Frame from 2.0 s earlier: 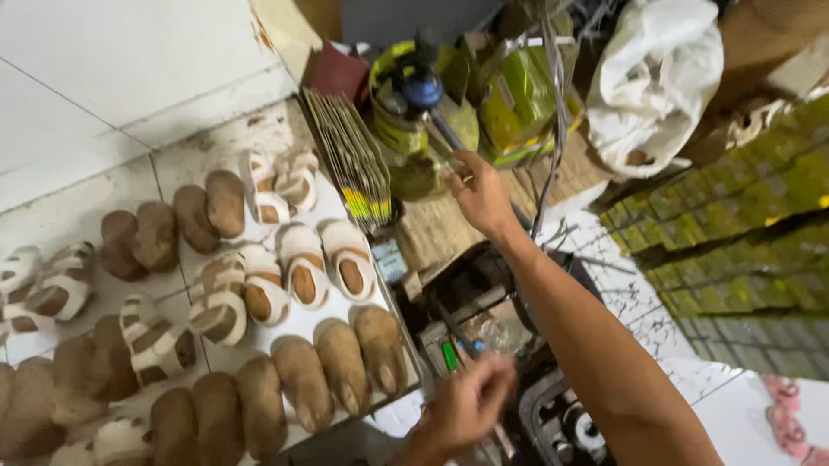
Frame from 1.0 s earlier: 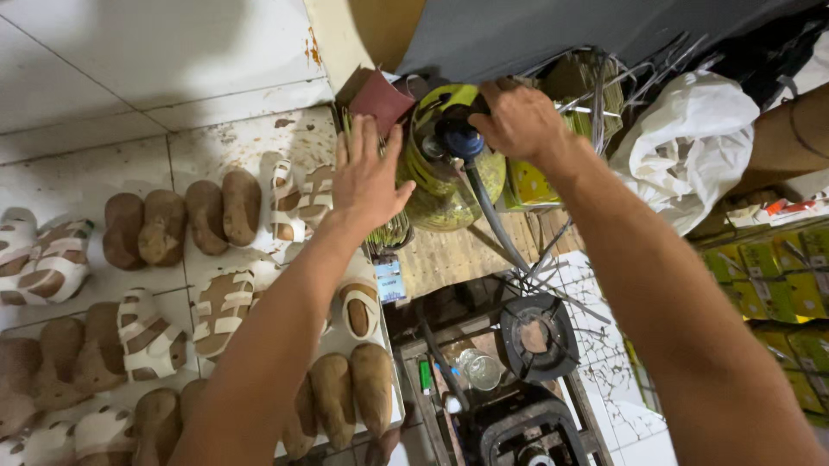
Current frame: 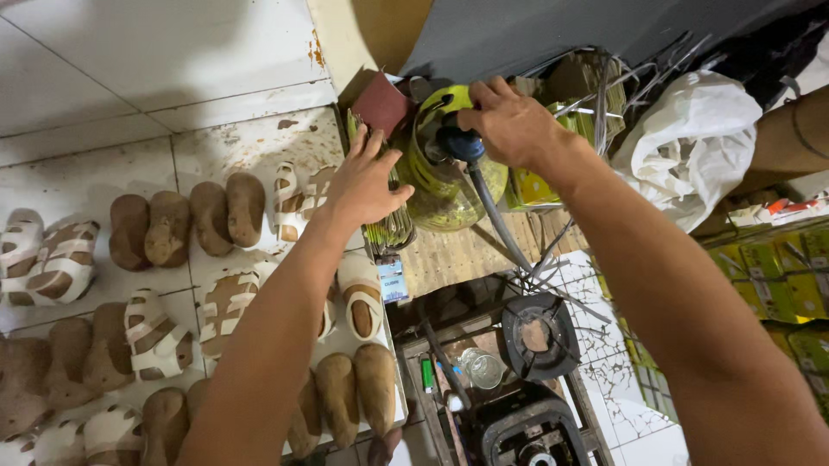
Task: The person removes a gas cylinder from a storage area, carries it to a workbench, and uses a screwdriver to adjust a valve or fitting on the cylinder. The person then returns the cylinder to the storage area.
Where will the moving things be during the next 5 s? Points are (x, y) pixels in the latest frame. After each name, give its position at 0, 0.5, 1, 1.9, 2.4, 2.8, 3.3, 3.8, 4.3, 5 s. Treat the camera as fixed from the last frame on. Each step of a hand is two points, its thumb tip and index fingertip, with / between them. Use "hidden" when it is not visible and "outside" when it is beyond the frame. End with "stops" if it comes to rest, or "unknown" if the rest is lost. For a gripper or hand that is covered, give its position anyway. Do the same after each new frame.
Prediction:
left hand: (411, 190)/(397, 152) (411, 195)/(397, 157) (410, 195)/(397, 160) (410, 197)/(399, 161) (413, 198)/(399, 161) (414, 196)/(402, 160) (415, 197)/(402, 161) (417, 197)/(404, 162) (421, 205)/(411, 164) (425, 208)/(432, 151)
right hand: (480, 124)/(474, 107) (473, 121)/(492, 121) (469, 113)/(476, 98) (476, 119)/(469, 101) (474, 122)/(482, 111) (484, 130)/(477, 96) (475, 120)/(483, 116) (481, 129)/(498, 117) (475, 132)/(477, 123) (463, 122)/(484, 110)

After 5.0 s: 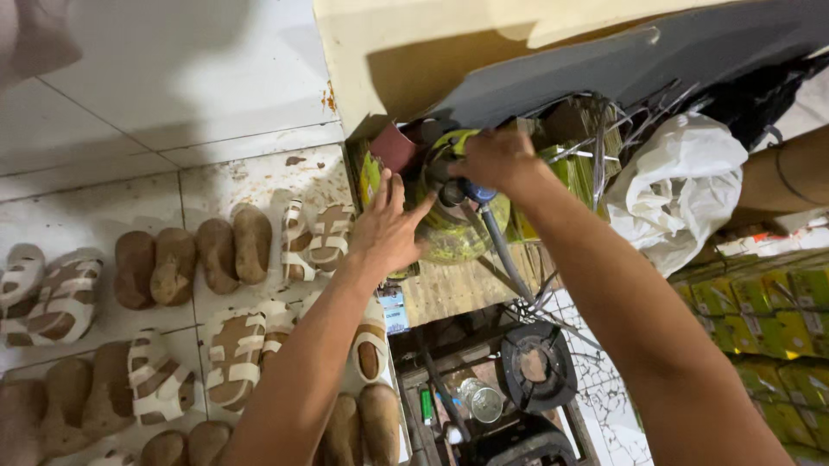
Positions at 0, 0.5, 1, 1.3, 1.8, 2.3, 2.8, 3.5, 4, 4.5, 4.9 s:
blue gas regulator with hose: (475, 189) (476, 184) (478, 184) (478, 184) (474, 185) (474, 184) (478, 312) (432, 288) stops
left hand: (428, 248)/(434, 194) (427, 245)/(434, 194) (424, 245)/(434, 194) (424, 245)/(435, 193) (426, 244)/(434, 192) (427, 243)/(432, 193) (424, 244)/(432, 195) (422, 246)/(431, 195) (421, 241)/(414, 178) (424, 232)/(410, 174) (418, 226)/(407, 171)
right hand: (464, 167)/(484, 155) (494, 176)/(519, 163) (488, 172)/(504, 154) (482, 171)/(500, 148) (468, 174)/(469, 167) (467, 173)/(478, 158) (483, 300)/(478, 294) (416, 297)/(417, 291) (431, 153)/(428, 152) (431, 122)/(419, 133) (457, 147)/(453, 166)

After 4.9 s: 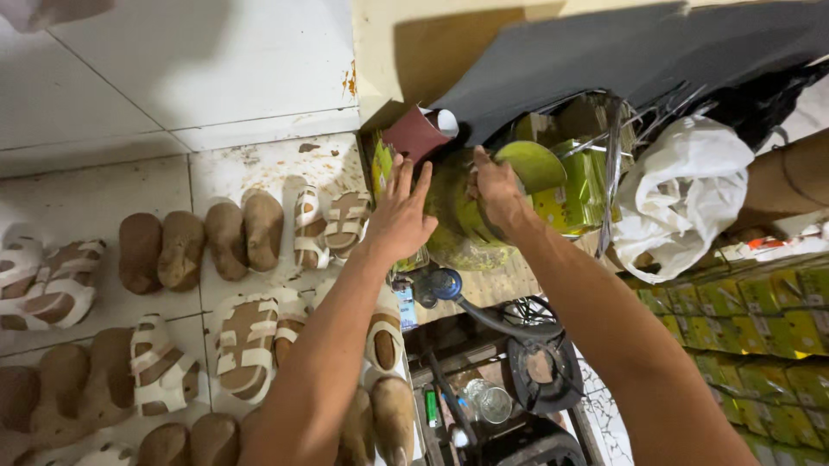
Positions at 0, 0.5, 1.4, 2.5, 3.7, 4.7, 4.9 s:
green gas cylinder: (490, 202) (512, 200) outside outside outside outside outside
left hand: (433, 218)/(424, 162) (435, 217)/(429, 167) (433, 217)/(428, 190) outside outside unknown
right hand: (474, 139)/(469, 159) (551, 140)/(544, 165) outside outside outside outside outside

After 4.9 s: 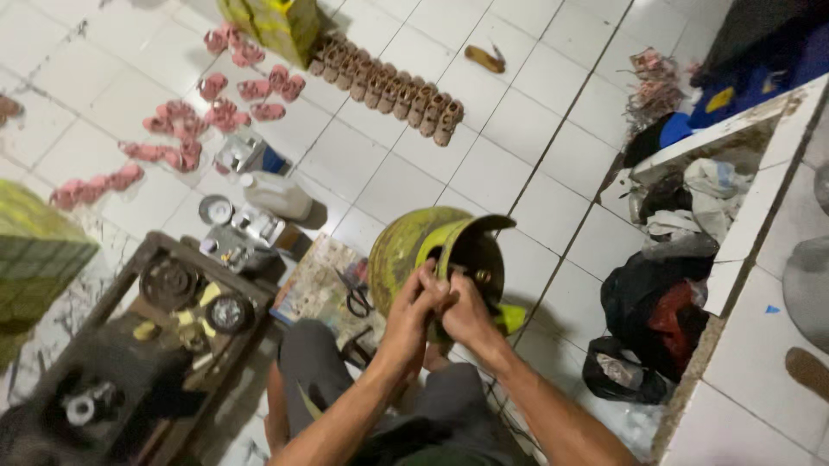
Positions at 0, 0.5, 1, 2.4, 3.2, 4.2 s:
green gas cylinder: (434, 265) (452, 199) (354, 81) outside outside outside
left hand: (442, 291)/(438, 266) (512, 197)/(493, 173) (384, 54)/(372, 55) outside outside outside
right hand: (426, 272)/(428, 293) (479, 193)/(484, 220) (364, 77)/(379, 98) outside outside outside

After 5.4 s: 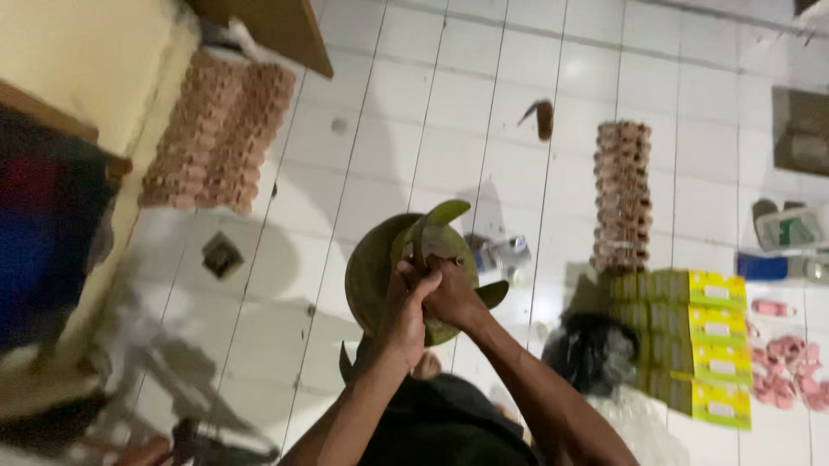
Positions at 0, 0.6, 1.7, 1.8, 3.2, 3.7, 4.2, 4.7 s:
green gas cylinder: (412, 274) outside outside outside outside outside outside outside
left hand: (433, 277)/(429, 264) outside outside outside outside outside outside outside
right hand: (407, 269)/(410, 270) outside outside outside outside outside outside outside

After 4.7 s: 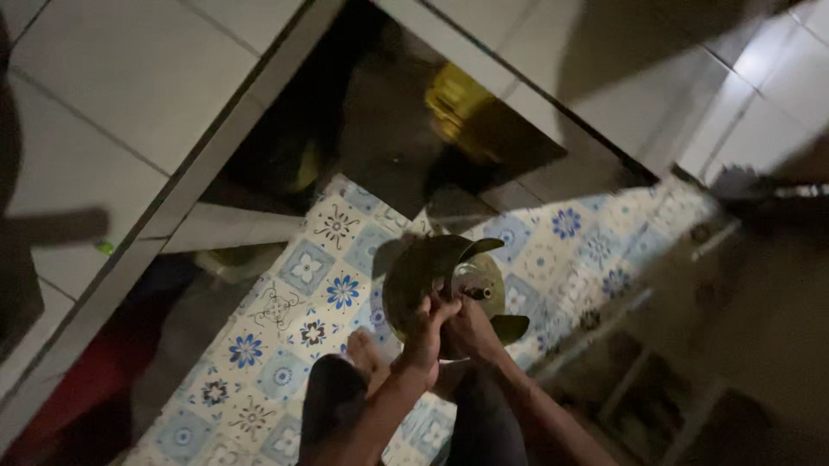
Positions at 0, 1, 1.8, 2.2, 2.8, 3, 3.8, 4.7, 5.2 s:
green gas cylinder: (443, 293) (375, 196) (377, 198) (386, 189) (383, 200) (372, 214) (293, 313) (298, 299) hidden
left hand: (453, 302)/(437, 287) (393, 218)/(386, 209) (374, 204)/(373, 191) (391, 191)/(398, 187) (383, 186)/(381, 181) (374, 205)/(367, 205) (267, 322)/(264, 318) (320, 197)/(299, 180) (242, 150)/(209, 135)
right hand: (435, 307)/(432, 290) (391, 215)/(402, 213) (379, 215)/(380, 188) (469, 267)/(476, 237) (489, 278)/(496, 251) (464, 263)/(467, 237) (302, 321)/(299, 300) (345, 125)/(338, 128) (307, 64)/(296, 62)

